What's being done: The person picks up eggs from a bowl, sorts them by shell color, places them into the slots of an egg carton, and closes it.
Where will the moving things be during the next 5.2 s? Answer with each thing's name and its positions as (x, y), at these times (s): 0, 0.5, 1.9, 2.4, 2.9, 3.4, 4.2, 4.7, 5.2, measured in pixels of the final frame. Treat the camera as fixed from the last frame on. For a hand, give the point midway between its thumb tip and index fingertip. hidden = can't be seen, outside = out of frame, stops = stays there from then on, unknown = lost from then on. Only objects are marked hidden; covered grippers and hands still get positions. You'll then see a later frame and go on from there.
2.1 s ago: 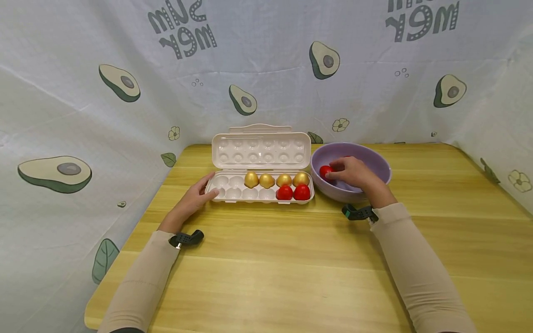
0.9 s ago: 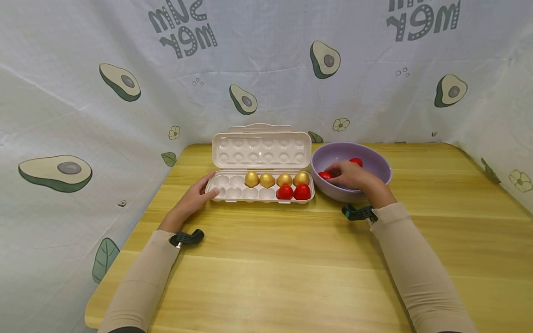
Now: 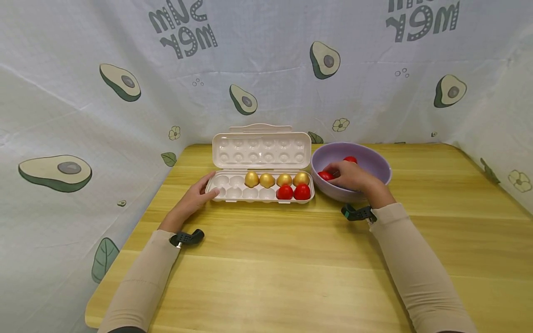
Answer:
red egg: (326, 176) (325, 173) (323, 167) (321, 163) (320, 161) (316, 156) (302, 160) (291, 167) (285, 173)
right hand: (336, 179) (335, 177) (332, 170) (330, 165) (329, 161) (324, 157) (309, 160) (299, 167) (292, 175)

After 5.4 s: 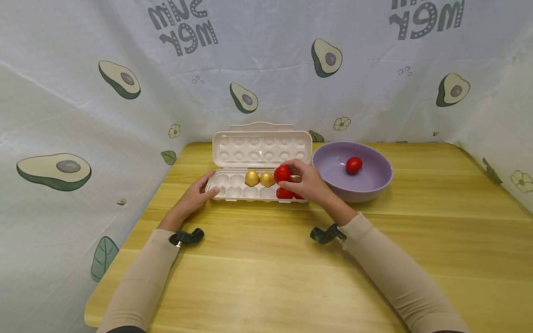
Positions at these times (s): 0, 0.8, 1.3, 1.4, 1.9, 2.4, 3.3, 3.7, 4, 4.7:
red egg: (282, 175) (271, 182) (269, 188) (269, 188) stops
right hand: (289, 176) (279, 185) (277, 189) (277, 189) (275, 190) (276, 191) (281, 181) (288, 173) (297, 164) (313, 151)

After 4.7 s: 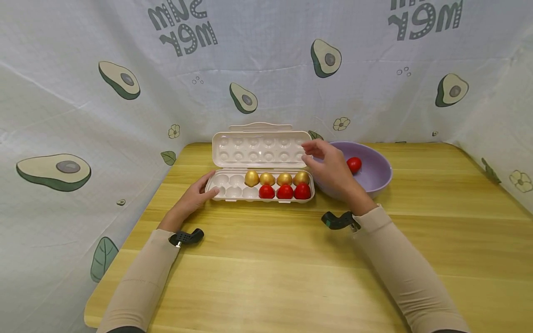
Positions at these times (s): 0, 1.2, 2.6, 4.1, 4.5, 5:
right hand: (312, 151) (341, 139) (359, 142) (362, 153) (361, 156) (359, 158)

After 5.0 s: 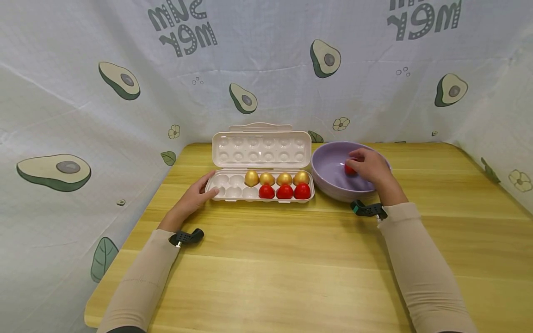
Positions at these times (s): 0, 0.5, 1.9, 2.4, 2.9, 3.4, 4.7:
red egg: (351, 167) (348, 168) (336, 176) (335, 176) (335, 175) (335, 171) (337, 153)
right hand: (359, 158) (356, 162) (346, 176) (346, 176) (346, 175) (347, 172) (347, 152)

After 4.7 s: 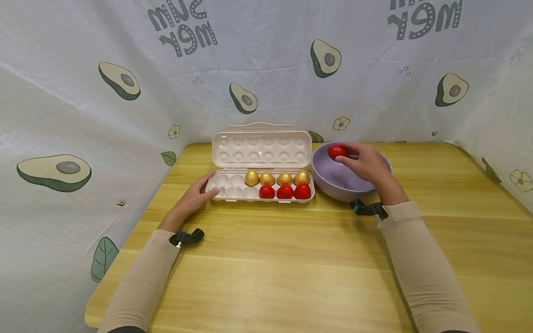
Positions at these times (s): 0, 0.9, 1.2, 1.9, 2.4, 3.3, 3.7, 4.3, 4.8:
red egg: (337, 153) (331, 147) (328, 145) (321, 142) (306, 147) (284, 153) (273, 157) (264, 167) (261, 170)
right hand: (348, 152) (342, 147) (339, 145) (331, 141) (316, 146) (293, 150) (281, 154) (271, 164) (265, 169)

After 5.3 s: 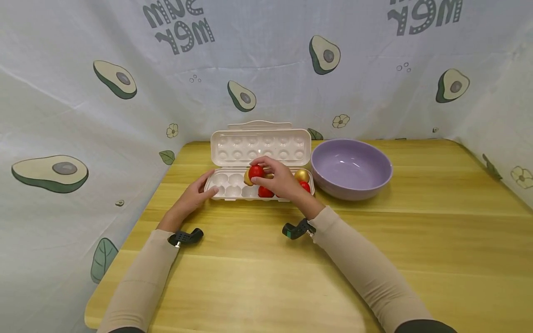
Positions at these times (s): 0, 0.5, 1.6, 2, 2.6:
red egg: (257, 174) (252, 179) (252, 186) stops
right hand: (261, 172) (257, 179) (256, 188) stops

